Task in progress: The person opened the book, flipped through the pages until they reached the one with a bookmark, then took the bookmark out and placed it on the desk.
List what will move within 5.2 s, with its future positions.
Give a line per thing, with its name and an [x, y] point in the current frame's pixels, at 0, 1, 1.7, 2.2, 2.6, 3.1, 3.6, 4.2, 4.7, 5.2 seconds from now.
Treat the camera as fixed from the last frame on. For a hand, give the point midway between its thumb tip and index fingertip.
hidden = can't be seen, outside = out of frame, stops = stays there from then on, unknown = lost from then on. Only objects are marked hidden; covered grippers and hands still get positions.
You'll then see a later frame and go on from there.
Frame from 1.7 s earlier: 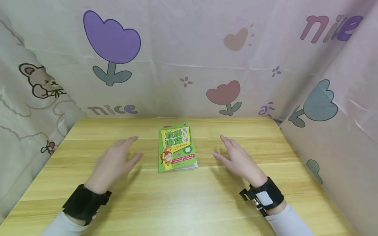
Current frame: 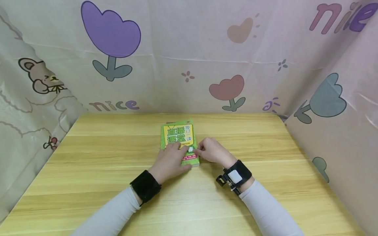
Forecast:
green paperback book: [179, 143] [179, 143] [180, 144] [173, 144] [167, 144] [165, 144] [166, 145] [172, 143] stops
left hand: [187, 160] [188, 157] [174, 137] [142, 134] [129, 143] [128, 151] [131, 152] [139, 148] stops

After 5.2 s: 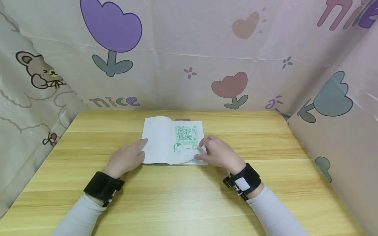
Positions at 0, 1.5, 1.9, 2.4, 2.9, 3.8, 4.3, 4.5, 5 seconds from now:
left hand: [140, 146] [141, 149] [144, 150] [147, 146] [147, 143] [148, 145] stops
right hand: [194, 154] [198, 145] [196, 138] [191, 129] [182, 126] [172, 133] [169, 137] [166, 138] [162, 140]

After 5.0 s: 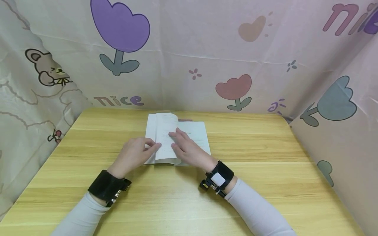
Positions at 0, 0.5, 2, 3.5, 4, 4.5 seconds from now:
left hand: [154, 147] [146, 148] [149, 147] [154, 146] unknown
right hand: [166, 140] [164, 144] [161, 153] [200, 151] [194, 157] [195, 157]

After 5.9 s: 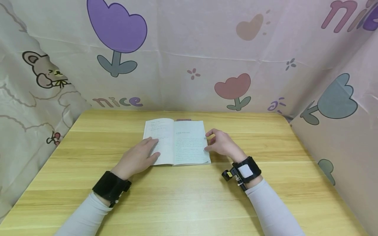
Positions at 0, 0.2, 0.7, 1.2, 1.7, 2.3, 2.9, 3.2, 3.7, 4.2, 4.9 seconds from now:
right hand: [202, 144] [202, 144] [201, 143] [205, 146] [205, 143] [188, 129] [169, 140] [164, 145] [167, 150] [165, 151] [182, 145]

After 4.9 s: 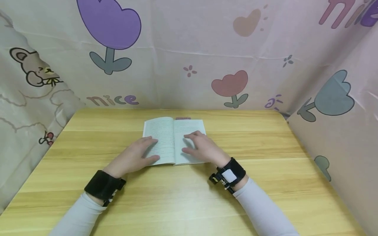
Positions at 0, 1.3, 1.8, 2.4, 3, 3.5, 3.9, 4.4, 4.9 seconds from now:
right hand: [179, 144] [200, 144] [195, 145] [193, 155] [205, 157] [203, 154] [204, 141] [205, 148] [194, 140]

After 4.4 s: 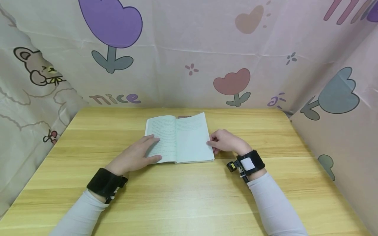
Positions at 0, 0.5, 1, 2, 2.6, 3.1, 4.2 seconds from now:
left hand: [155, 149] [155, 148] [154, 149] [146, 147] [142, 149] [153, 146] [153, 147]
right hand: [206, 147] [196, 139] [178, 137] [169, 151] [168, 155] [175, 148] [201, 147]

